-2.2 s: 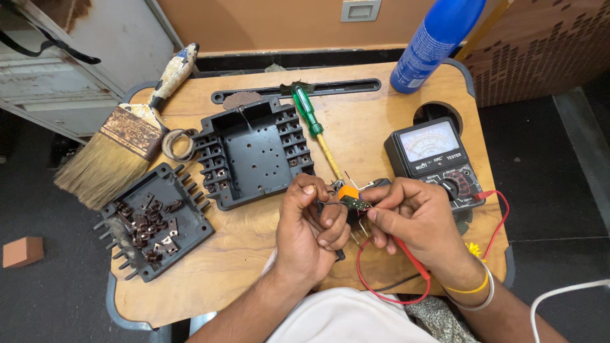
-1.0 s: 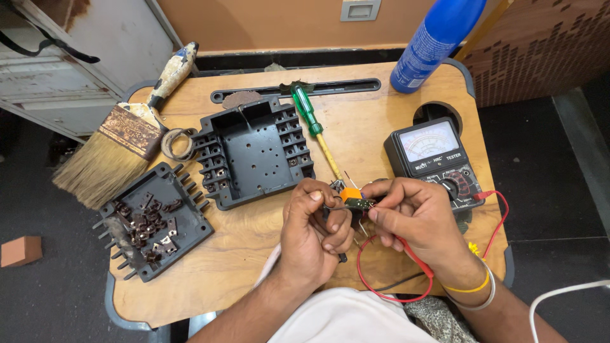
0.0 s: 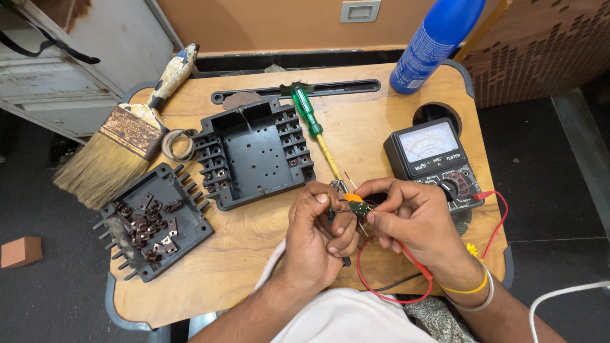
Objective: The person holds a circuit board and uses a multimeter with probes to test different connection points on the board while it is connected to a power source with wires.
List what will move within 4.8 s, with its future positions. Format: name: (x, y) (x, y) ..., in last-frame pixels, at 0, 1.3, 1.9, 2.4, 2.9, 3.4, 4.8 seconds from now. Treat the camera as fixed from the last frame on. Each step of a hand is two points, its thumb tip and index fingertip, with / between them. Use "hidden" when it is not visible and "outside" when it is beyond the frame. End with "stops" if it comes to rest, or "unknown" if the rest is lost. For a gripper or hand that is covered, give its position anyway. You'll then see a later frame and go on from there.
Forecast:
small green circuit board: (359, 208) (377, 197) (378, 176) (371, 172) (365, 177) (370, 192) (370, 194)
dark grey block with protruding wires: (376, 198) (355, 208) (352, 159) (360, 150) stops
black analog multimeter: (436, 166) (436, 166) (436, 166) (436, 166) (436, 166) (437, 159) (434, 154)
red test probe: (402, 247) hidden hidden hidden hidden hidden (423, 236)
left hand: (320, 196)/(330, 204) (351, 237)/(334, 221) (330, 159)/(337, 142) (318, 153)/(326, 139) (335, 196)/(341, 182) (343, 205)/(353, 192) (360, 211)/(357, 186)
right hand: (372, 214)/(385, 219) (381, 209)/(380, 187) (377, 188)/(384, 165) (363, 181)/(386, 194) (386, 217)/(414, 206) (434, 187)/(460, 155) (407, 230)/(414, 212)

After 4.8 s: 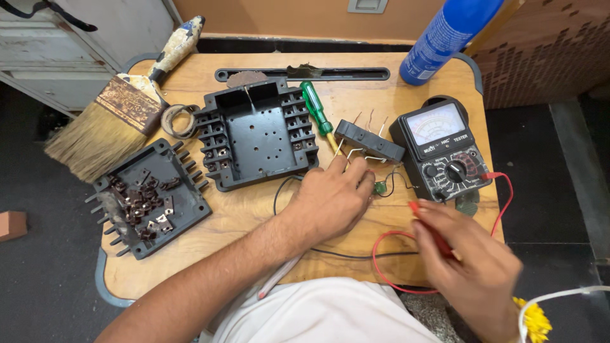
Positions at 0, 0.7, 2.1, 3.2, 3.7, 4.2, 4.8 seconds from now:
red test probe: (432, 230) (406, 205) (413, 199) (423, 197) stops
black test probe: hidden hidden hidden (338, 191) (347, 187) (352, 187) (353, 187)
left hand: (366, 203)/(365, 178) (368, 199)/(366, 181) (373, 202)/(369, 186) (338, 209)/(352, 186) (353, 198)/(351, 194) stops
right hand: (416, 223)/(424, 205) (412, 220)/(406, 203) (400, 202)/(430, 194) (406, 199)/(443, 194) stops

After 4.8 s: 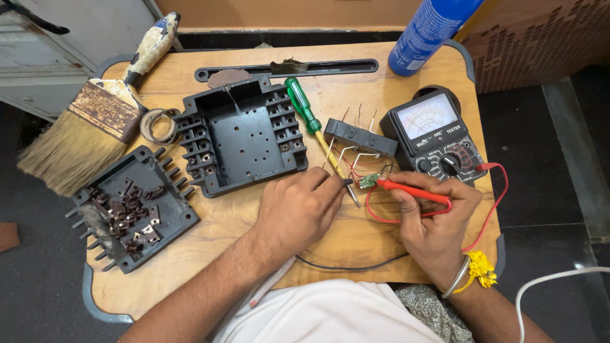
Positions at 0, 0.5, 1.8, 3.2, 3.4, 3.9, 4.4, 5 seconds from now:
left hand: (342, 195)/(334, 190) (342, 194)/(335, 190) (343, 192)/(336, 188) (339, 201)/(332, 200) (339, 200)/(331, 197) (340, 201)/(332, 199) (338, 201)/(333, 198) (333, 206)/(334, 197)

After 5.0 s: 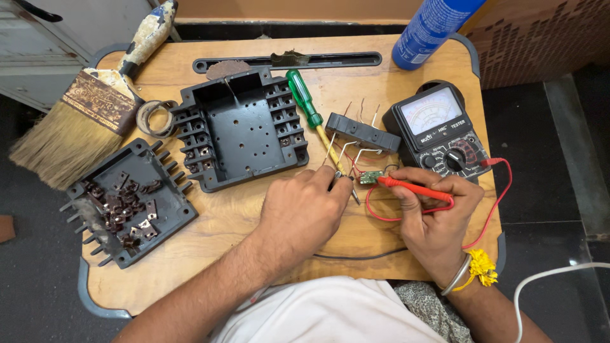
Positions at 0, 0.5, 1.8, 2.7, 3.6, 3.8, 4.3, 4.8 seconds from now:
black test probe: (333, 184) (337, 184) (349, 186) stops
left hand: (334, 201)/(335, 192) (336, 202)/(336, 191) (342, 208)/(340, 200) (343, 206)/(342, 197) (346, 210)/(343, 198) stops

